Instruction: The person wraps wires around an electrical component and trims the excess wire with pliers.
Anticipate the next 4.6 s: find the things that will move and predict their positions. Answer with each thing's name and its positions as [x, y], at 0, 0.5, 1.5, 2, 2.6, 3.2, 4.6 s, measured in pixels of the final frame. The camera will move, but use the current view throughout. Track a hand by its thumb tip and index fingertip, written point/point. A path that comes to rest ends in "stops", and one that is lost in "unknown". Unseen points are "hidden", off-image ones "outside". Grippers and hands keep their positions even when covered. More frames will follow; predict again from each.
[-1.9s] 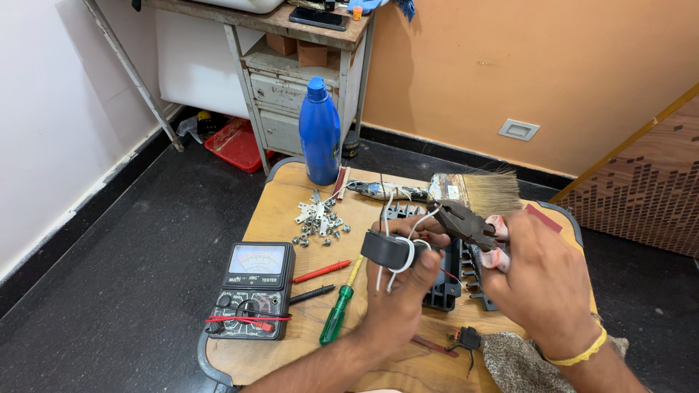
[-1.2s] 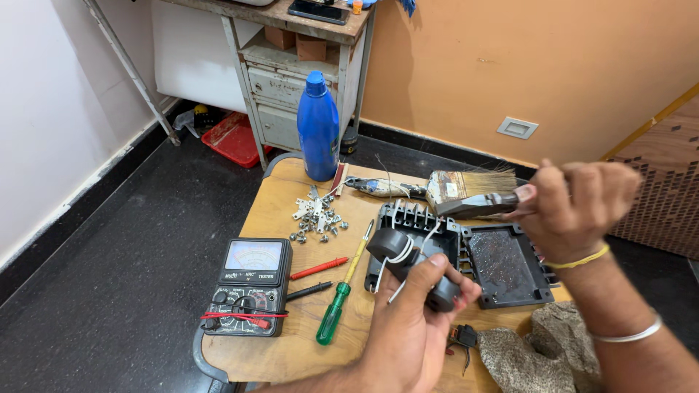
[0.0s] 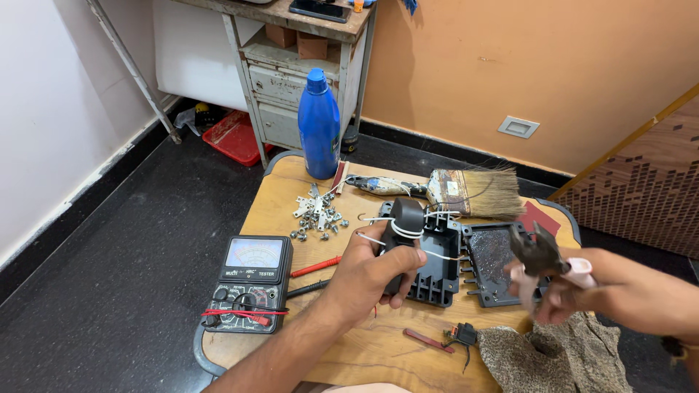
black coil component wound with white wires: [402, 240] [402, 231] [413, 233] [415, 234] [412, 236] [415, 267] [416, 245]
pliers with pale pink handles: [548, 267] [565, 273] [514, 275] [517, 277] [522, 280] [523, 284] [574, 287]
left hand: [418, 256]/[410, 262] [419, 245]/[412, 248] [426, 261]/[417, 264] [425, 263]/[415, 265] [424, 270]/[424, 261] [423, 299]/[419, 265] [428, 272]/[418, 245]
right hand: [564, 302]/[521, 269] [552, 339]/[490, 266] [536, 292]/[522, 245] [528, 293]/[529, 250] [533, 291]/[541, 256] [532, 299]/[541, 257] [554, 338]/[531, 308]

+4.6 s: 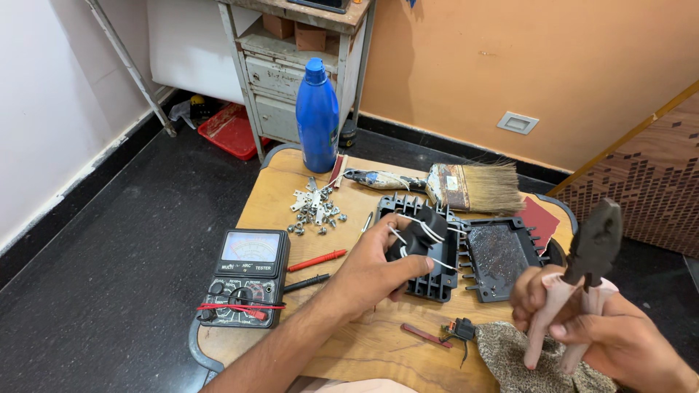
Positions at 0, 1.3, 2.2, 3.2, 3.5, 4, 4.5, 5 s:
black coil component wound with white wires: [418, 237] [422, 215] [423, 206] [407, 199] [396, 188] [418, 187] [423, 192] [423, 193]
pliers with pale pink handles: [579, 279] [499, 278] [476, 290] [509, 244] [533, 255] [495, 274] [488, 276] [488, 277]
left hand: [431, 264]/[421, 237] [433, 240]/[411, 198] [433, 230]/[422, 178] [442, 221]/[421, 203] [413, 199]/[391, 179] [399, 199]/[404, 164] [405, 205]/[408, 169] [404, 204]/[408, 172]
right hand: [557, 331]/[534, 301] [485, 296]/[462, 265] [491, 344]/[458, 320] [504, 244]/[525, 223] [522, 285]/[501, 250] [518, 328]/[488, 307] [514, 326]/[486, 320] [511, 324]/[492, 319]

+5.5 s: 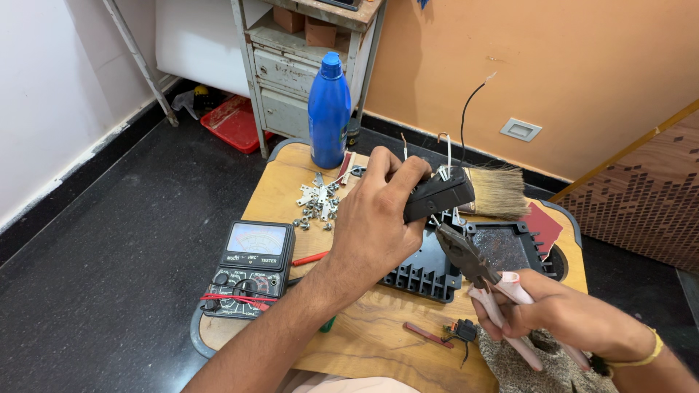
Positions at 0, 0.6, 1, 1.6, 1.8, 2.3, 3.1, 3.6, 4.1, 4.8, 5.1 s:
black coil component wound with white wires: [436, 195] [432, 193] [426, 192] [427, 193] [417, 183] [421, 183] [426, 185] [413, 186] [426, 210] [409, 205] [417, 203]
pliers with pale pink handles: [491, 285] [481, 286] [472, 289] [475, 293] [481, 285] [487, 287] [487, 289] [500, 283] [538, 271] [545, 265] [532, 278]
left hand: [417, 207]/[423, 177] [417, 207]/[419, 176] [406, 219]/[399, 193] [407, 215]/[406, 196] [403, 206]/[401, 182] [408, 202]/[405, 176] [412, 201]/[411, 175] [407, 203]/[403, 181] [438, 236]/[429, 210] [423, 235]/[412, 214] [430, 237]/[418, 201]
right hand: [513, 331]/[491, 321] [511, 333]/[472, 313] [491, 332]/[460, 316] [487, 335]/[471, 320] [498, 331]/[466, 298] [506, 334]/[467, 305] [508, 334]/[471, 307] [509, 318]/[487, 300] [525, 303]/[517, 276] [546, 283]/[536, 263] [532, 312]/[505, 285]

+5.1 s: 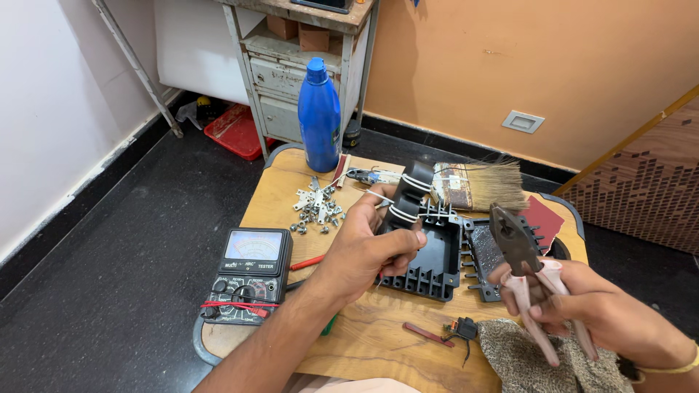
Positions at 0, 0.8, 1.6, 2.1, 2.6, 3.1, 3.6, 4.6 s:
black coil component wound with white wires: [406, 203] [405, 202] [406, 215] [406, 218] [416, 220] [419, 228] [425, 236] [420, 211]
pliers with pale pink handles: [531, 273] [534, 248] [518, 268] [523, 279] [502, 285] [497, 286] [492, 271] [507, 258]
left hand: [420, 237]/[409, 201] [420, 232]/[418, 198] [426, 240]/[420, 211] [418, 245]/[418, 205] [425, 254]/[428, 211] [427, 266]/[433, 224] [433, 270]/[425, 225] [424, 243]/[402, 216]
right hand: [532, 307]/[504, 281] [548, 267]/[550, 234] [522, 279]/[538, 259] [530, 291]/[544, 272] [507, 296]/[518, 275] [498, 294]/[514, 276] [502, 288]/[507, 255] [513, 275]/[521, 244]

